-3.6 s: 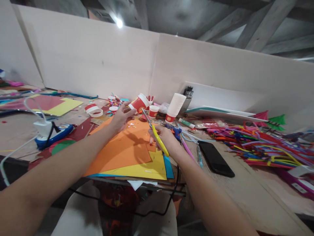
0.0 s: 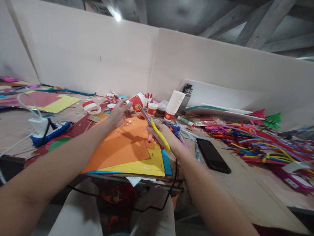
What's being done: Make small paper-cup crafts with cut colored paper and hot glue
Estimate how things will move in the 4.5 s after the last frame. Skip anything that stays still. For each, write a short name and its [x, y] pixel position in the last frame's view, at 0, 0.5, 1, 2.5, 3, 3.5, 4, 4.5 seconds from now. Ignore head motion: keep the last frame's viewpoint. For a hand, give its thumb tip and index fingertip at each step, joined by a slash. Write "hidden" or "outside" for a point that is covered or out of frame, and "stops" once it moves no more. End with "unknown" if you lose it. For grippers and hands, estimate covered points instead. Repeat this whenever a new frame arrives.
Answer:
red and white paper cup: [137, 102] [138, 103] [139, 103] [142, 106] [143, 108] [143, 110] stops
left hand: [134, 103]/[130, 102] [136, 105]/[135, 101] [135, 104]/[133, 106] [139, 107]/[141, 103] [142, 111]/[143, 103] [139, 106]/[141, 109] [142, 108]/[143, 107] [142, 109]/[144, 108]

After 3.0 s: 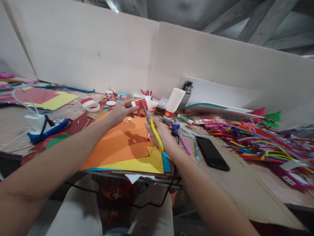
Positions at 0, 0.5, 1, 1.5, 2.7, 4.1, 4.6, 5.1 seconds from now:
left hand: [141, 108]/[142, 101] [139, 103]/[140, 106] [141, 105]/[143, 104] [141, 106]/[143, 105] [135, 102]/[136, 99] [143, 108]/[143, 103] [139, 102]/[141, 105] [143, 109]/[143, 105]

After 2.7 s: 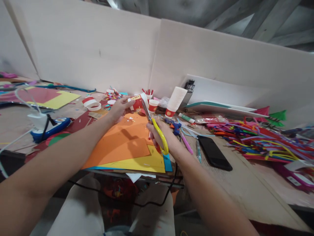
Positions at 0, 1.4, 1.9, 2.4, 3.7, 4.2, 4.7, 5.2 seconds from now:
left hand: [136, 101]/[137, 98] [144, 107]/[144, 102] [140, 101]/[142, 104] [144, 108]/[144, 104] [143, 104]/[143, 100] [144, 107]/[144, 100] [142, 106]/[142, 100] [140, 101]/[141, 101]

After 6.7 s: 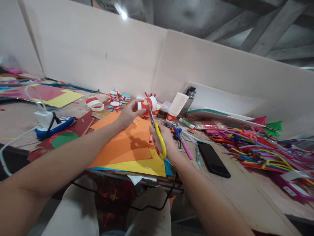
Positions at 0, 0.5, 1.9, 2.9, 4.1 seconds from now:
red and white paper cup: [146, 106] [144, 106] [138, 113] [115, 104] [124, 109]
cut-off paper cup rim: hidden [137, 121] [138, 122] [108, 101] [98, 102]
left hand: [146, 110]/[145, 102] [144, 113]/[143, 101] [138, 114]/[136, 112] [115, 103]/[104, 99] [128, 109]/[123, 105]
right hand: [149, 126]/[152, 132] [150, 123]/[154, 129] [154, 124]/[154, 122] [152, 128]/[151, 122] [150, 127]/[150, 121]

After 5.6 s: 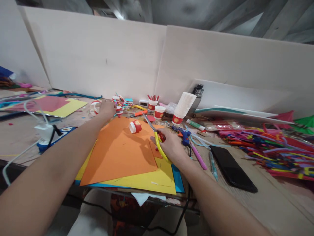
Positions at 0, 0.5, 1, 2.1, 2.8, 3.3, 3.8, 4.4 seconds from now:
yellow-handled scissors: [156, 136] [156, 135] [155, 135] [162, 130] [168, 128] [173, 126] [176, 126] [179, 125]
red and white paper cup: [135, 127] [135, 127] [135, 127] [140, 117] [146, 109] [156, 127] [157, 130] [163, 129]
right hand: [151, 138]/[153, 134] [151, 138]/[153, 133] [151, 138]/[153, 133] [156, 132]/[158, 125] unknown

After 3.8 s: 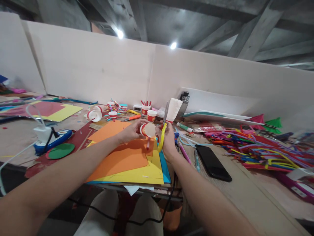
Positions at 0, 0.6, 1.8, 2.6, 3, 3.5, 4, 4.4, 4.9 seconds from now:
yellow-handled scissors: [164, 127] [166, 126] [167, 125] [167, 126] [167, 126] [161, 128] [164, 126] [152, 131] [152, 133]
red and white paper cup: [148, 130] [152, 129] [152, 128] [152, 128] [152, 129] [149, 133] [141, 119] [131, 110] [133, 110]
left hand: [147, 139]/[149, 123] [142, 122]/[138, 124] [135, 121]/[133, 121] [144, 137]/[142, 139] [140, 134]/[142, 135] [145, 129]/[150, 136] [137, 116]/[141, 118] [132, 111]/[130, 110] [132, 109]/[130, 113]

